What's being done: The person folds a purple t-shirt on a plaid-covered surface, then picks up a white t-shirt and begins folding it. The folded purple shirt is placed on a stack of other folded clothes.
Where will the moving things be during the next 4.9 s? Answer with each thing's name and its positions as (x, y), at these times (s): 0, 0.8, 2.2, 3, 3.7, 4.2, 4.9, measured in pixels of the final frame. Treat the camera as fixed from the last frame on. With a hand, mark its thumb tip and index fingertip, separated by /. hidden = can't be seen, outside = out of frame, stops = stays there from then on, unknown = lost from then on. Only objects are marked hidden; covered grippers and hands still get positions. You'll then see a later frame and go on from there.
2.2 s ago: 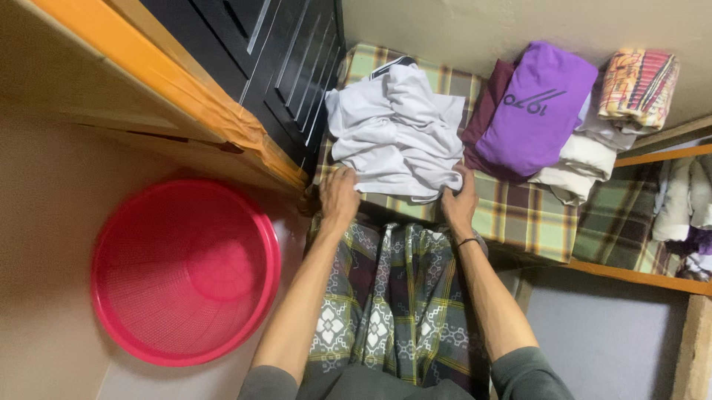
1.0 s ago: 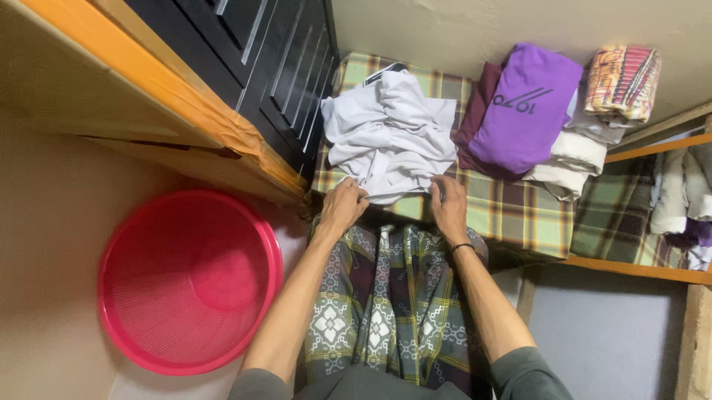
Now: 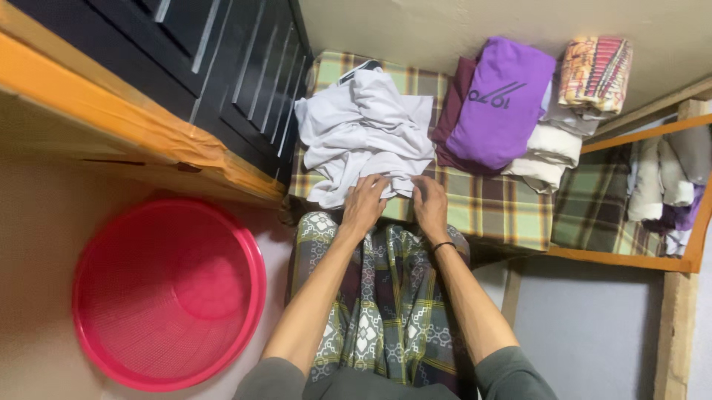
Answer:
left hand: (384, 202)/(388, 181) (368, 221)/(379, 214) (419, 205)/(427, 177) (420, 209)/(427, 182) (410, 212)/(423, 188) (417, 211)/(426, 186) (428, 223)/(429, 188)
right hand: (415, 188)/(414, 178) (420, 179)/(421, 180) (442, 185)/(442, 177) (437, 140)/(436, 126) (429, 130)/(418, 116) (445, 159)/(449, 149) (439, 202)/(447, 182)

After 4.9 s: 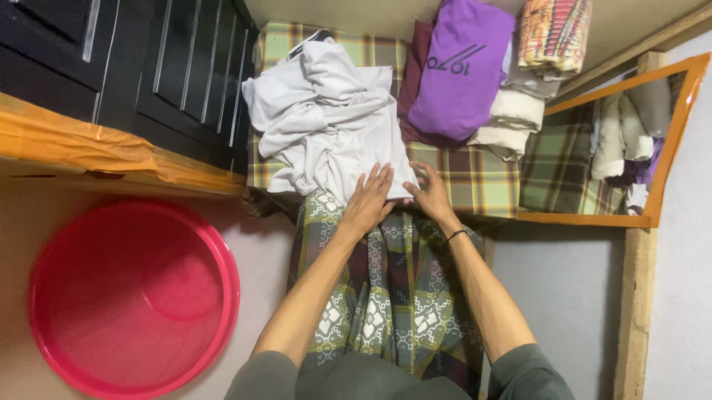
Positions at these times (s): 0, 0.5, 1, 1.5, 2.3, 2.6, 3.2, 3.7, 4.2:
left hand: (392, 205)/(390, 169) (394, 209)/(397, 171) (371, 203)/(398, 173) (396, 206)/(395, 175) (379, 178)/(371, 146) (353, 177)/(344, 148) (316, 182)/(310, 162) (285, 178)/(284, 159) (284, 169)/(283, 164)
right hand: (402, 182)/(409, 160) (407, 199)/(420, 177) (407, 211)/(418, 195) (411, 171)/(413, 157) (394, 173)/(392, 148) (393, 171)/(387, 149) (342, 181)/(341, 154) (343, 177)/(340, 146) (315, 180)/(315, 152)

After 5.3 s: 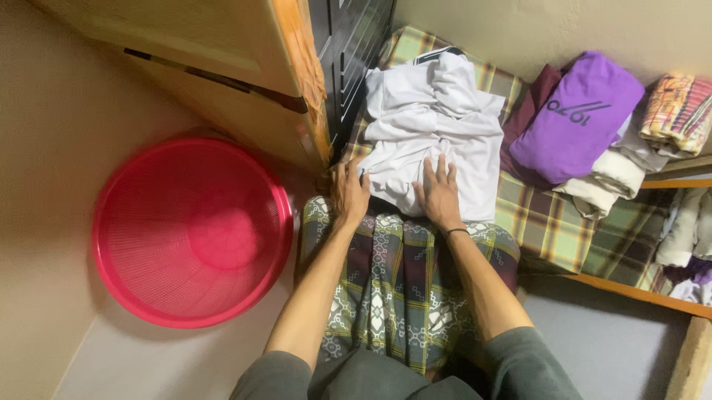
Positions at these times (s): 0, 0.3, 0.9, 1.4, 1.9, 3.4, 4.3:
left hand: (367, 174)/(359, 159) (354, 172)/(348, 165) (384, 168)/(379, 155) (368, 156)/(368, 150) (364, 159)/(361, 146) (381, 162)/(383, 152) (416, 182)/(419, 167)
right hand: (414, 184)/(429, 160) (412, 183)/(427, 157) (413, 184)/(427, 157) (421, 179)/(433, 155) (436, 170)/(446, 149) (430, 177)/(437, 154) (438, 204)/(438, 196)

